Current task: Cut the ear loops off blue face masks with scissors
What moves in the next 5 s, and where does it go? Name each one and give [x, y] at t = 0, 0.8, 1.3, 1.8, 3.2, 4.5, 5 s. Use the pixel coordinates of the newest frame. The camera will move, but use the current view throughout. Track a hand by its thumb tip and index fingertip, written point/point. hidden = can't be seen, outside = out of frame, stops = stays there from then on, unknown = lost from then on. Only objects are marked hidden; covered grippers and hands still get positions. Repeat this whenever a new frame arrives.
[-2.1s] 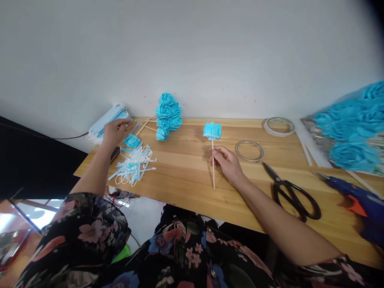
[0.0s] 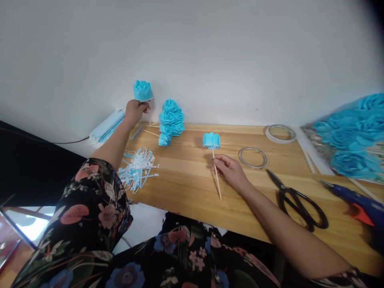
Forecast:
blue mask rose on a stick: [143, 91] [156, 103] [155, 107] hidden [142, 124] stops
blue mask rose on a stick: [211, 141] [211, 141] [212, 142] [211, 142] [137, 135] [160, 136] [161, 136]
left hand: [146, 105]/[149, 106] [156, 116]/[157, 118] [154, 118]/[154, 120] unknown
right hand: [213, 160]/[211, 161] [212, 160]/[210, 162] [212, 161]/[210, 162] [213, 160]/[210, 161] [232, 195]/[226, 190] [229, 197]/[222, 195] [228, 198]/[222, 196]

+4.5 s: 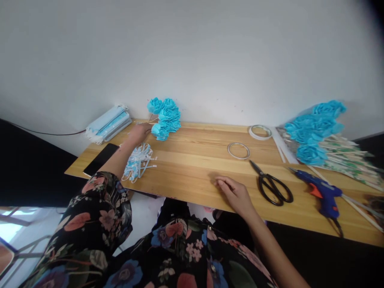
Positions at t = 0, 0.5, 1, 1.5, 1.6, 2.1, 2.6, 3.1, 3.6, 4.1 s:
blue mask rose on a stick: [155, 106] [155, 106] [155, 106] [155, 106] [155, 106] [154, 108] [146, 99] [152, 90] [158, 96] [158, 99]
left hand: [153, 129]/[156, 129] [153, 132]/[155, 133] [143, 128]/[147, 124] [133, 132]/[138, 131] [136, 126]/[141, 125] [147, 119]/[150, 117] [142, 112]/[145, 112] [154, 111]/[156, 112] [157, 114]/[158, 116] [156, 116]/[156, 117]

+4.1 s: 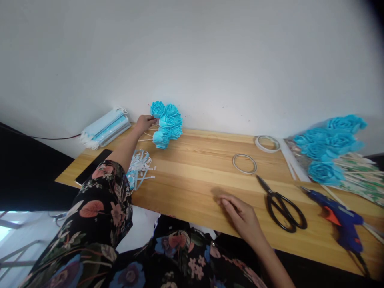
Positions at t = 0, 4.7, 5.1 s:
blue mask rose on a stick: [350, 124] [350, 124] outside
right hand: [223, 201]/[217, 200] [350, 126]/[374, 118] outside

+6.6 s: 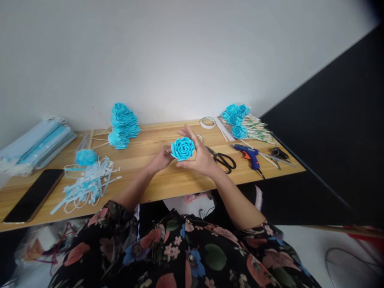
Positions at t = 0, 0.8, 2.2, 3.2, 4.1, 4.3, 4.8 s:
blue mask rose on a stick: [86, 158] [86, 158] [86, 158] [76, 161] [66, 118] [63, 102] [104, 109]
blue mask rose on a stick: [183, 148] [87, 98] hidden [112, 129] stops
left hand: [185, 156]/[186, 154] [95, 121]/[98, 123] unknown
right hand: [174, 165]/[180, 125] [175, 161]/[172, 142] [173, 166]/[168, 161] [174, 164]/[170, 163] stops

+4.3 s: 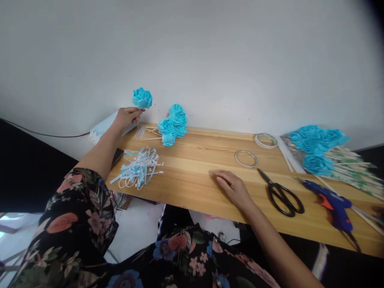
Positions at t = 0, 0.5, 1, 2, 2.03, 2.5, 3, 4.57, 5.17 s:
blue mask rose on a stick: [142, 98] [166, 108] [165, 110] [163, 108] [164, 109] [164, 111] [161, 106] [165, 109] [165, 110]
left hand: [142, 113]/[143, 115] [159, 117]/[156, 121] [161, 121]/[160, 123] [160, 119]/[158, 121] [161, 119]/[159, 122] [161, 121]/[159, 122] [160, 116]/[160, 118] [163, 120]/[161, 121] unknown

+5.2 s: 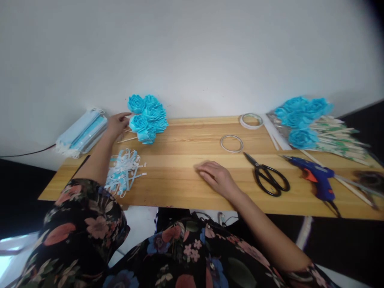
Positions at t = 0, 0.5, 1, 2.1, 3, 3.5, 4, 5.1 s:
black scissors: [267, 175] [267, 175] [262, 172] [263, 155] [265, 159] stops
blue mask rose on a stick: [303, 138] [303, 138] [303, 138] [303, 138] [298, 138] [321, 123] [323, 118] [381, 57]
right hand: [200, 172]/[194, 171] [211, 172]/[209, 176] [275, 188]/[272, 177] [250, 159]/[250, 154] [324, 139]/[314, 134] [336, 130]/[330, 128] [341, 125]/[334, 126] [374, 85]/[370, 82]

